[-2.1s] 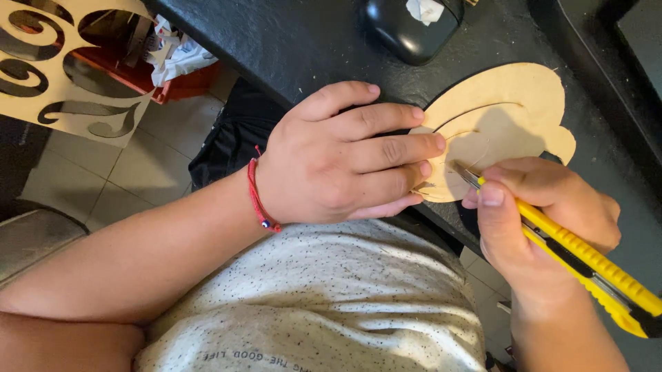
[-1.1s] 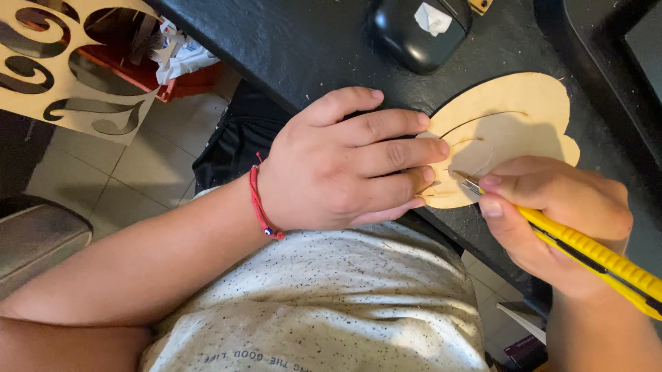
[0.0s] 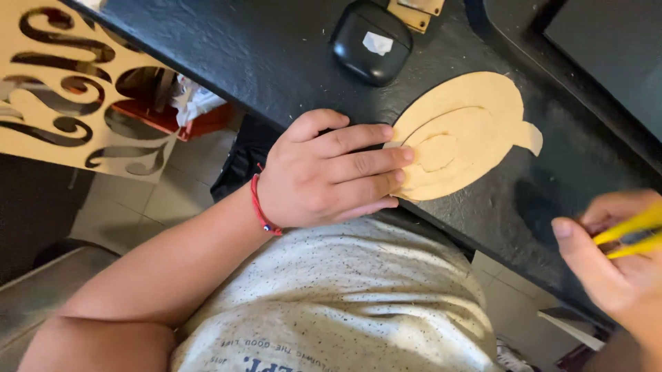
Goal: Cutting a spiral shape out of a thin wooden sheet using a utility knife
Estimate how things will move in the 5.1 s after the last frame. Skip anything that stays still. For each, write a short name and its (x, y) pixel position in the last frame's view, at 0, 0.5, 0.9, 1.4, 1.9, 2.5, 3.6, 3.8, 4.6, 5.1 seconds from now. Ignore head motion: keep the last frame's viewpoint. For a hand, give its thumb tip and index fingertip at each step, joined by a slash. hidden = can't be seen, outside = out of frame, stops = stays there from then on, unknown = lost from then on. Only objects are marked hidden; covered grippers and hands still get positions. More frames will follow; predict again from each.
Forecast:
wooden cutout with spiral cut: (455, 135) (460, 173) (473, 205) (459, 257) (436, 266) (436, 272) (453, 287) (456, 287) (458, 312) (462, 325)
yellow utility knife: (631, 234) (598, 207) (599, 188) outside stops
left hand: (400, 198)/(402, 174) (405, 198)/(428, 199) (422, 244)/(449, 212) (479, 282)/(477, 245) (438, 298)/(443, 253) (442, 302)/(444, 268) (446, 299)/(428, 284) (457, 300)/(438, 278) (471, 329)/(461, 306) (475, 332)/(494, 331)
right hand: (555, 222)/(593, 251) (570, 226)/(599, 243) (581, 205)/(610, 217) (490, 270)/(474, 254) (443, 280)/(430, 258) (440, 286)/(428, 264) (467, 288)/(476, 279) (478, 285)/(477, 277) (477, 316)/(457, 291) (461, 316)/(452, 299)

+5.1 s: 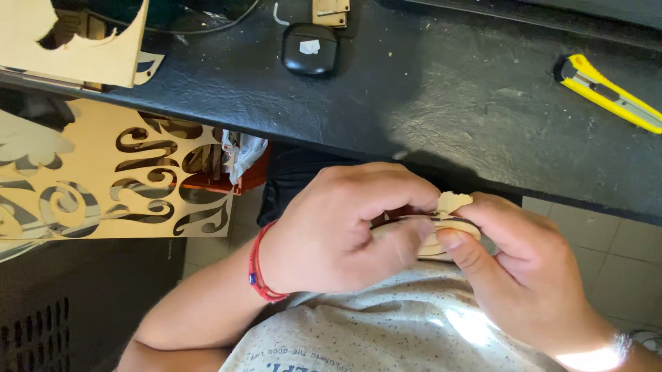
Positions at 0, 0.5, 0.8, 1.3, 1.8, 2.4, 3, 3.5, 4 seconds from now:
wooden cutout with spiral cut: (434, 232) (436, 239) (428, 224) (437, 233) (439, 239) (449, 247) (502, 177) (506, 163) (494, 163)
left hand: (417, 218)/(439, 215) (418, 223)/(415, 231) (436, 201)/(429, 208) (434, 207)/(426, 200) (404, 228)/(429, 216) (431, 243)/(442, 236) (397, 256)/(406, 264) (410, 218)/(400, 206) (410, 221)/(401, 160)
right hand: (447, 234)/(442, 226) (442, 241)/(432, 235) (459, 213)/(461, 234) (458, 211)/(471, 242) (449, 236)/(461, 256) (451, 248)/(458, 252) (572, 230)/(512, 175) (455, 219)/(446, 169) (451, 217)/(449, 163)

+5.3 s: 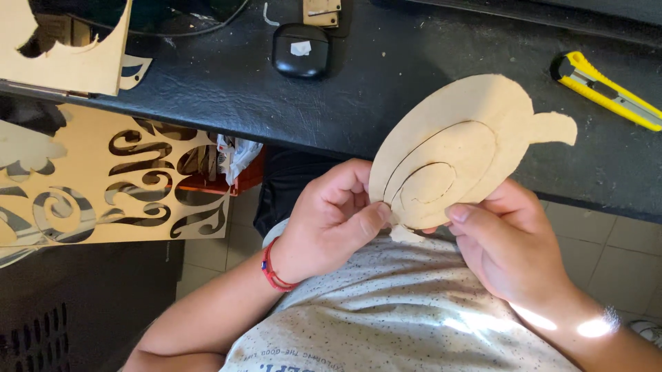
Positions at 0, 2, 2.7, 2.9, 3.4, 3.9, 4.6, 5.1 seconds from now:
wooden cutout with spiral cut: (453, 153) (386, 98) (393, 95) stops
yellow utility knife: hidden hidden (428, 136) (439, 129) (435, 144) (436, 173) (434, 172) (431, 172)
left hand: (388, 210)/(387, 196) (367, 173)/(375, 156) (382, 163)/(381, 148) (388, 166)/(380, 149) (381, 166)/(378, 147) (380, 167)/(371, 152) stops

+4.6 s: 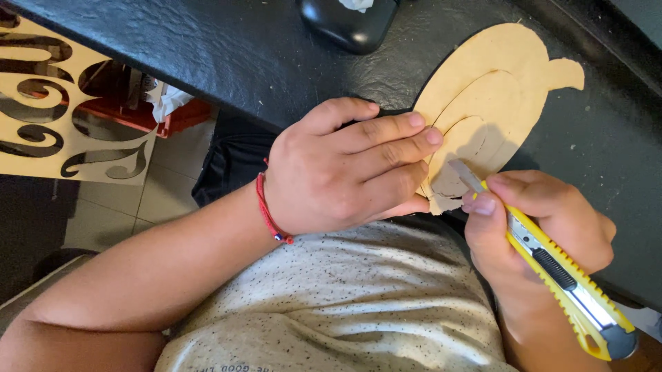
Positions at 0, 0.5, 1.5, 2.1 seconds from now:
wooden cutout with spiral cut: (481, 111) (481, 110) (489, 115) (480, 186)
yellow utility knife: (548, 263) (543, 263) (642, 204) outside
left hand: (438, 204)/(417, 169) (439, 202)/(417, 171) (441, 211)/(416, 174) (420, 223)/(442, 223)
right hand: (484, 181)/(494, 185) (485, 185)/(488, 188) outside/(643, 174) (660, 255)/outside

